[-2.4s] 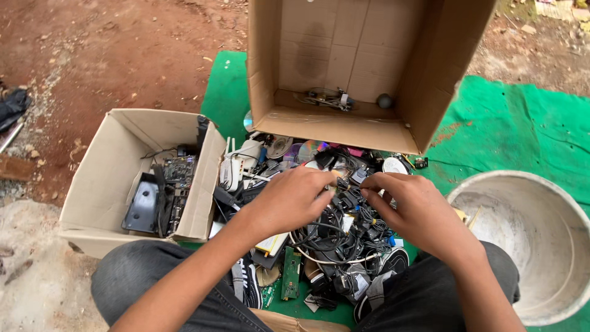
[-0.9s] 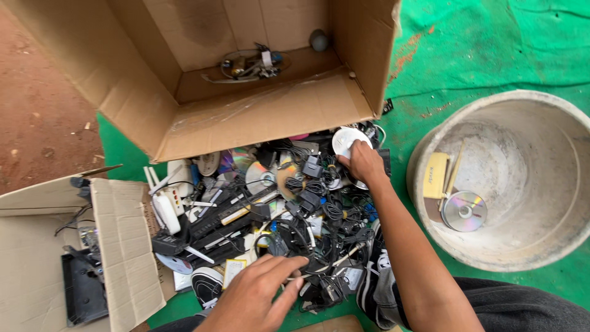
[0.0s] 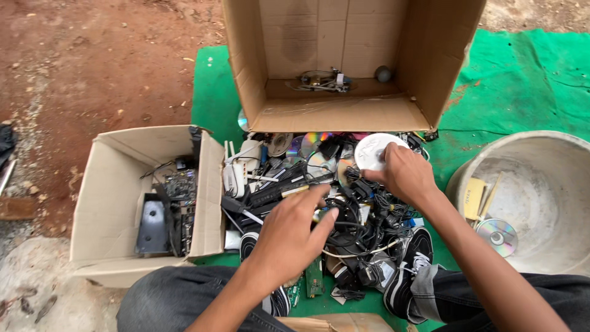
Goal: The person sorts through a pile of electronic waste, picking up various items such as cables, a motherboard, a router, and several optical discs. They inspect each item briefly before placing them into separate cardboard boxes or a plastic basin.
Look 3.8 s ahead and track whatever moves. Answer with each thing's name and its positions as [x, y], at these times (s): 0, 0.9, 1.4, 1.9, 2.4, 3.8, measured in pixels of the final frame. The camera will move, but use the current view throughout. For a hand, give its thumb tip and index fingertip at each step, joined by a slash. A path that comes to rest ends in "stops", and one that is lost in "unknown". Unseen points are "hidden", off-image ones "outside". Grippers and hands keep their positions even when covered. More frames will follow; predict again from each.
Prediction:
white disc with handwritten SPSS label: [381, 155] [323, 230] [320, 219] [328, 210] [390, 193] [502, 231]
left hand: [336, 211]/[329, 185] [313, 254]/[307, 206] [290, 220]/[275, 192] [302, 211]/[292, 194] [363, 190]/[362, 180] [501, 234]/[501, 233]
right hand: [364, 173]/[389, 160] [348, 216]/[345, 168] [350, 247]/[342, 227] [364, 211]/[373, 228] [439, 188]/[425, 167] [525, 237]/[525, 233]

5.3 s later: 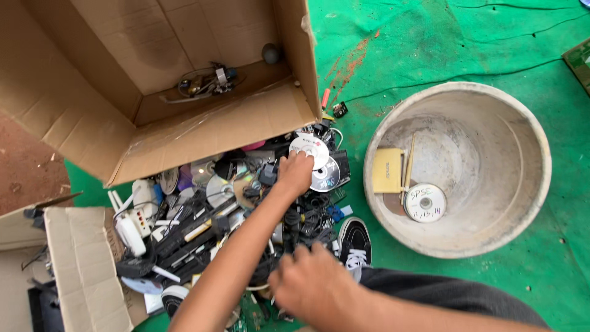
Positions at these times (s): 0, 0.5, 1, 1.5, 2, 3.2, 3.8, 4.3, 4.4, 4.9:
white DVD-R disc with red print: [309, 153] [313, 154] [288, 204] [211, 316] [209, 299] [206, 253] [206, 262] [210, 259] [210, 258] [210, 240]
left hand: [304, 170]/[309, 166] [320, 177]/[314, 153] [274, 241]/[282, 215] outside outside/[155, 320] [147, 324]/[126, 263] [126, 329]/[128, 267] [138, 314]/[141, 258] [136, 317]/[139, 260] [135, 297]/[134, 253]
right hand: [283, 285]/[287, 283] [284, 277]/[290, 286] [305, 283]/[297, 282] outside [190, 310]/[181, 280] [201, 272]/[197, 251] [200, 291]/[203, 276] [197, 289]/[200, 275] [197, 287]/[203, 274] [209, 243]/[222, 252]

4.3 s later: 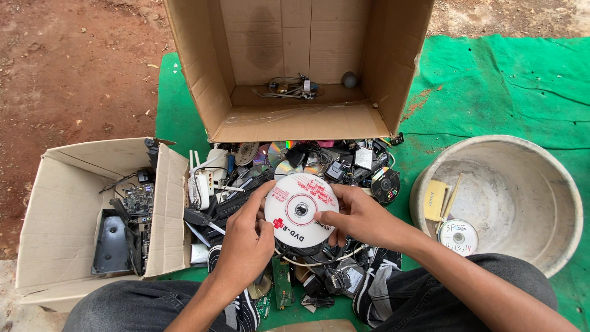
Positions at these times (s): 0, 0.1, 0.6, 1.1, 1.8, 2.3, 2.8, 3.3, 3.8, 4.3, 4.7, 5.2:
white DVD-R disc with red print: [301, 210] [303, 209] [302, 197] [383, 181] [441, 240] [452, 231] stops
black Vega disc: [385, 184] [385, 184] [385, 184] [385, 184] [385, 184] [385, 184] [385, 184] [384, 180] [383, 176] [384, 175] [382, 169] [275, 193]
left hand: [262, 223]/[276, 183] [262, 224]/[276, 183] [261, 212]/[269, 180] [370, 181]/[378, 155] [451, 238]/[449, 233] [464, 225]/[466, 225] [390, 218]/[396, 213] [301, 238]/[305, 232] [325, 239]/[330, 234] [321, 241]/[326, 235] [316, 245]/[323, 238] [252, 199]/[252, 188]
right hand: [314, 216]/[311, 210] [315, 214]/[313, 210] [329, 186]/[326, 201] [425, 176]/[412, 160] [470, 238]/[469, 234] [480, 221]/[473, 218] [429, 236]/[430, 239] [352, 196]/[353, 194] [370, 178]/[384, 178] [367, 183]/[376, 185] [378, 175]/[376, 178] [309, 216]/[304, 208]

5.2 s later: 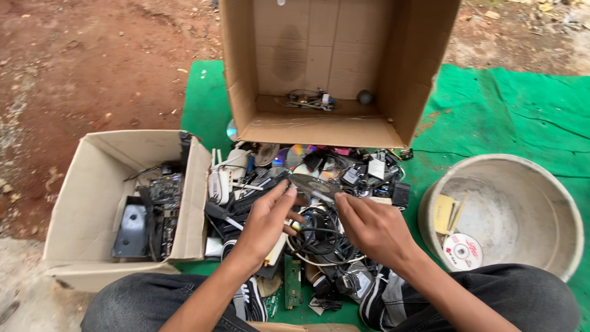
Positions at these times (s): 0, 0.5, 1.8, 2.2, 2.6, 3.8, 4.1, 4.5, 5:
black Vega disc: [314, 186] [298, 185] [320, 180] [326, 180] [324, 180] [440, 182] [467, 222] [462, 249] [457, 253]
left hand: [292, 190]/[286, 184] [272, 197]/[273, 161] [295, 209]/[289, 157] [303, 209]/[299, 158] [303, 214]/[290, 157] [417, 204]/[416, 167] [458, 237]/[444, 213] [469, 255]/[445, 242] [476, 225]/[478, 224]
right hand: [343, 209]/[338, 202] [330, 201]/[321, 196] [353, 199]/[342, 182] [351, 196]/[345, 181] [354, 200]/[339, 182] [465, 183]/[467, 166] [479, 221]/[482, 210] [469, 250]/[470, 242] [491, 221]/[482, 216]

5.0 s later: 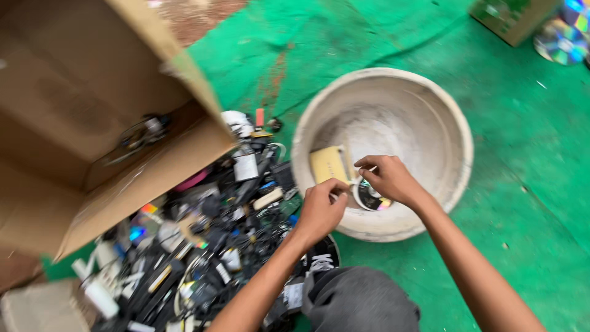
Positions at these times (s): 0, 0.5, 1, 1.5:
left hand: [344, 194]/[349, 188] outside outside outside
right hand: [363, 172]/[356, 167] outside outside/[179, 331] [158, 244]/[162, 243]

